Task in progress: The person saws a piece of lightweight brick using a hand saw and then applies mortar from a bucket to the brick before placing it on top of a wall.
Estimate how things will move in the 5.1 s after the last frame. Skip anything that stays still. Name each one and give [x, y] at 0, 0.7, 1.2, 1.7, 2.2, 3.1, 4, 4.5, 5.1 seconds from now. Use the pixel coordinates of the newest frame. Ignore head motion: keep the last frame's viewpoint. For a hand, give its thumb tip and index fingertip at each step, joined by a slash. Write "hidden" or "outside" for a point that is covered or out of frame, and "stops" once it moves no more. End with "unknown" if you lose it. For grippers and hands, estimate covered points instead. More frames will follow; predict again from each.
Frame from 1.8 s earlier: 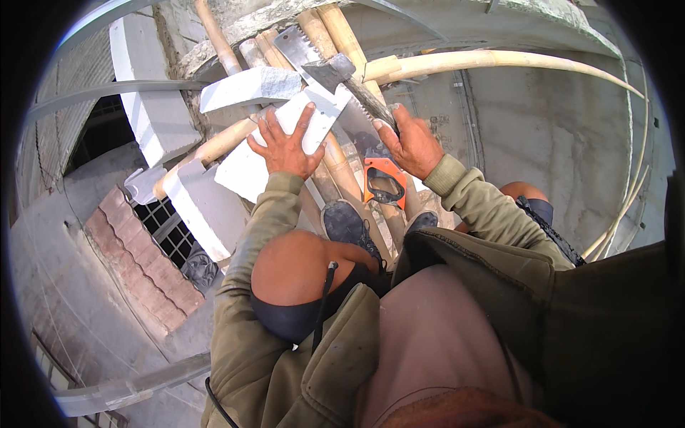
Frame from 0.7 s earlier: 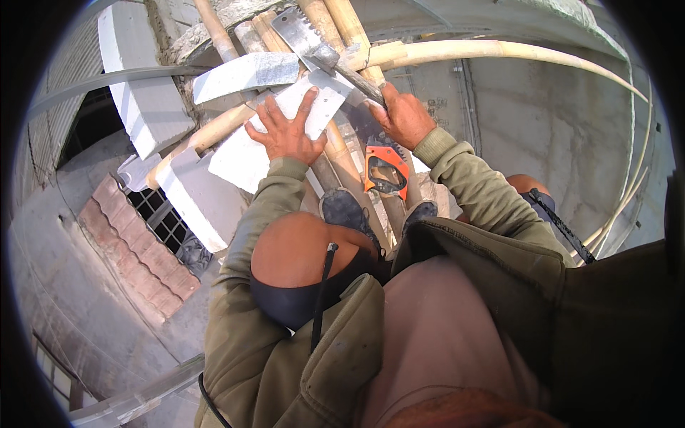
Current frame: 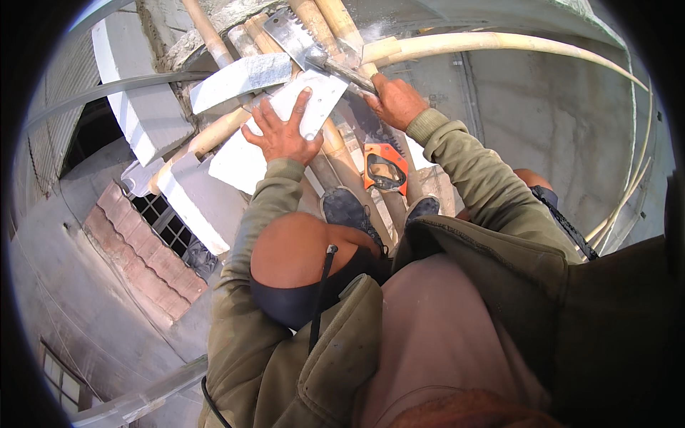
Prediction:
white angled lightweight brick: [277, 131] [278, 134] [277, 135] [279, 134] [273, 135] [273, 133] [296, 127] outside hidden
hatchet with wooden handle: [340, 71] [351, 81] [348, 62] [367, 57] [357, 84] [367, 70] [384, 86] [625, 288] [625, 288]
left hand: [318, 135]/[309, 93] [319, 136]/[311, 94] [315, 136]/[306, 94] [317, 137]/[309, 95] [314, 139]/[304, 97] [314, 139]/[297, 93] [316, 144]/[237, 65] unknown
right hand: [364, 99]/[376, 89] [375, 103]/[386, 97] [365, 94]/[378, 88] [369, 94]/[380, 85] [378, 110]/[390, 103] [380, 100]/[389, 95] [408, 116]/[411, 107] unknown

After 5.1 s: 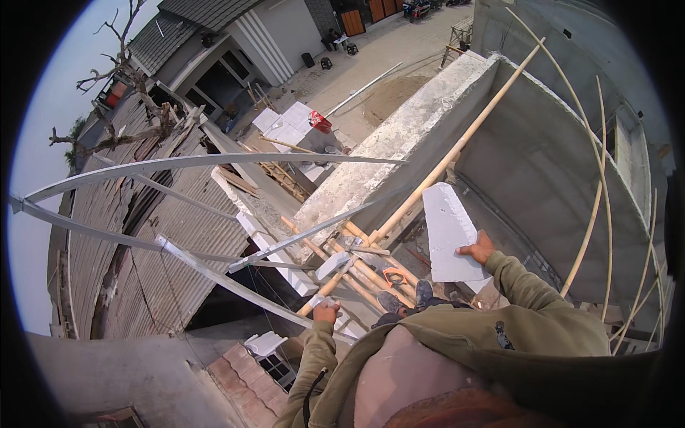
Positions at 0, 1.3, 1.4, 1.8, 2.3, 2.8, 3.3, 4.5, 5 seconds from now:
white angled lightweight brick: [452, 233] [452, 385] [447, 390] [468, 400] [522, 412] [540, 413] [550, 419] [554, 395] [555, 399]
left hand: [342, 300]/[340, 304] [377, 241]/[373, 241] [390, 247]/[387, 247] [446, 294]/[444, 292] [500, 303]/[498, 300] [546, 395]/[527, 396] [558, 413]/[542, 413] [562, 397]/[554, 393] [570, 395]/[555, 392]
right hand: [462, 250]/[475, 239] [444, 388]/[445, 401] [441, 393]/[439, 405] [469, 400]/[462, 411] [521, 414]/[509, 421] [540, 423]/[537, 412] [548, 425]/[546, 415] [547, 412]/[533, 409] [542, 417]/[536, 412]

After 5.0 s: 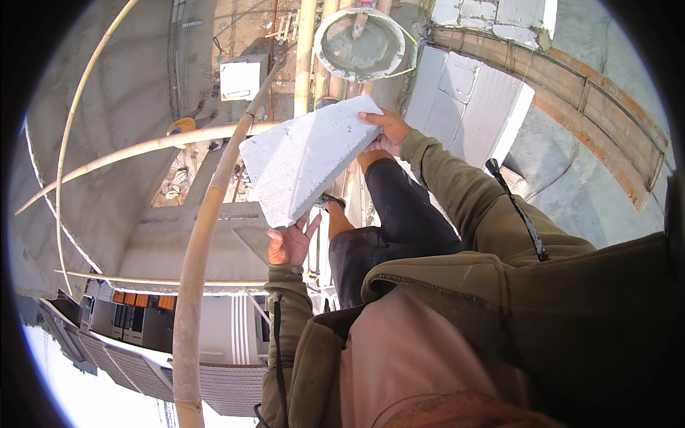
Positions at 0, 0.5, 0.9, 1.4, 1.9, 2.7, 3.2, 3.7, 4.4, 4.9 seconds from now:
white angled lightweight brick: [304, 155] [315, 118] [310, 126] [311, 129] [308, 116] [324, 96] [317, 107] [313, 109] [322, 102] [301, 113]
mortar trowel: [359, 29] [359, 29] [364, 27] [369, 57] [351, 54] [362, 103] [356, 56] [354, 63] [357, 96] [346, 54]
left hand: [276, 226]/[293, 193] [293, 124]/[301, 120] [288, 130]/[298, 125] [286, 134]/[299, 126] [282, 116]/[294, 112] [294, 88]/[314, 89] [288, 100]/[307, 96] [286, 102]/[303, 100] [299, 100]/[317, 94] [286, 113]/[286, 110]
right hand: [361, 113]/[357, 111] [350, 102]/[364, 91] [353, 20]/[371, 19] [366, 53]/[374, 60] [350, 65]/[355, 66] [386, 134]/[389, 112] [361, 69]/[365, 64] [370, 88]/[370, 84] [387, 131]/[387, 110] [347, 63]/[353, 64]

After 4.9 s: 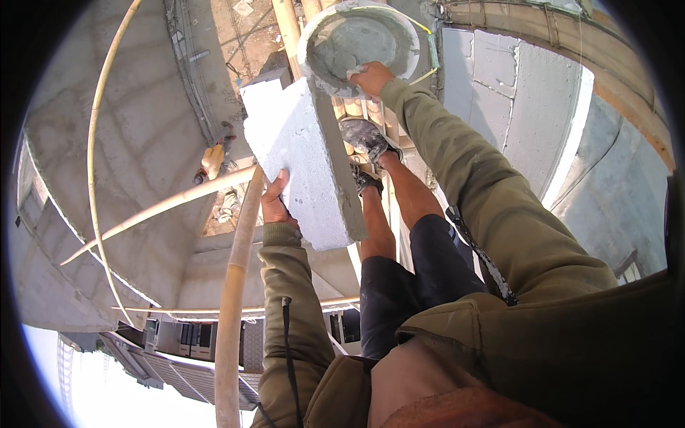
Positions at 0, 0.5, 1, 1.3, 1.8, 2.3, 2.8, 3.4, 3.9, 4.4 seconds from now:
white angled lightweight brick: [305, 163] [294, 146] [296, 134] [301, 136] [285, 133] [289, 144] [282, 142] [308, 153] [307, 145] [304, 184]
mortar trowel: [345, 66] [351, 72] [351, 81] [341, 80] [356, 58] [351, 86] [359, 73] [353, 79] [349, 145] [407, 97]
left hand: [285, 171]/[288, 160] [308, 188]/[263, 152] [315, 179]/[263, 142] [316, 179]/[263, 141] [306, 179]/[250, 153] [309, 184]/[257, 154] [296, 173]/[255, 152] [274, 164]/[295, 154] [271, 161]/[292, 140] [277, 197]/[296, 175]
right hand: [349, 77]/[359, 75] [402, 110]/[396, 100] [413, 132]/[408, 101] [392, 139]/[379, 101] [364, 81]/[371, 74] [396, 127]/[391, 104] [374, 91]/[378, 74] [387, 111]/[387, 104] [408, 187]/[398, 155] [422, 127]/[424, 93]

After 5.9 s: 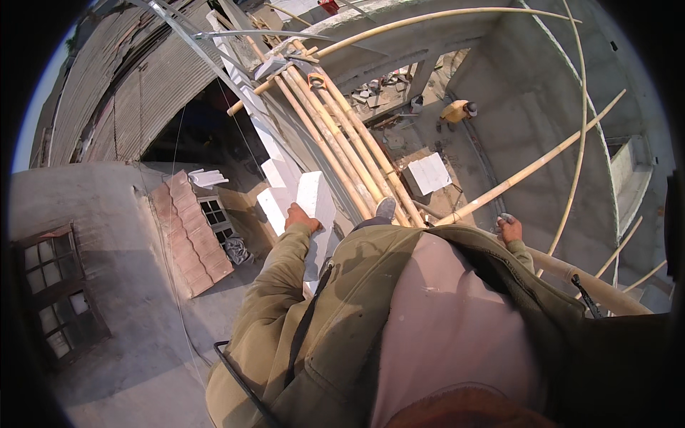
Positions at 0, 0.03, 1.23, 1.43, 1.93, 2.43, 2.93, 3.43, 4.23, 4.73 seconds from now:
white angled lightweight brick: [314, 203] [311, 203] [230, 61] [216, 56] [212, 27] [226, 1] outside outside [214, 32] [214, 37]
left hand: [319, 228]/[294, 210] [318, 228]/[293, 211] [236, 83]/[218, 77] [225, 71]/[206, 69] [217, 39]/[206, 40] [231, 14]/[226, 9] [242, 3]/outside [254, 53]/[252, 53] [272, 54]/[264, 62] [275, 60]/[267, 67]
right hand: [495, 220]/[497, 216] [495, 214]/[496, 211] [421, 49]/[429, 49] outside outside outside outside [246, 1]/outside [217, 36]/[227, 33] [213, 51]/[225, 42]

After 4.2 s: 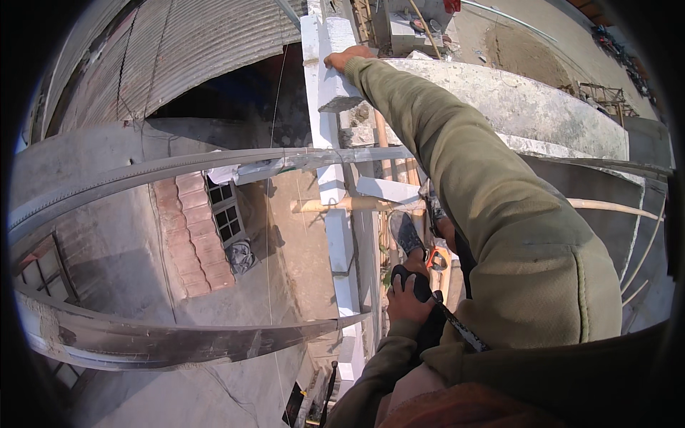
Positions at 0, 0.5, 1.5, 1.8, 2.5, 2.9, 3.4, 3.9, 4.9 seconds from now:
white angled lightweight brick: [330, 62] [321, 61] [309, 91] [306, 93] [312, 90] [311, 92] [319, 90] [319, 90] [310, 96]
left hand: [434, 298]/[412, 275] [430, 302]/[410, 283] [433, 300]/[412, 279] [429, 302]/[409, 283] [430, 309]/[415, 295] [420, 303]/[414, 295] [420, 291]/[414, 291] [424, 116]/[426, 124] [317, 106]/[290, 82]
right hand: [329, 61]/[352, 60] [305, 85]/[337, 71] [299, 104]/[325, 88] [292, 107]/[321, 82] [295, 109]/[298, 92] [316, 96]/[322, 87] [499, 131]/[493, 132] [468, 200]/[462, 204] [456, 194]/[453, 193]

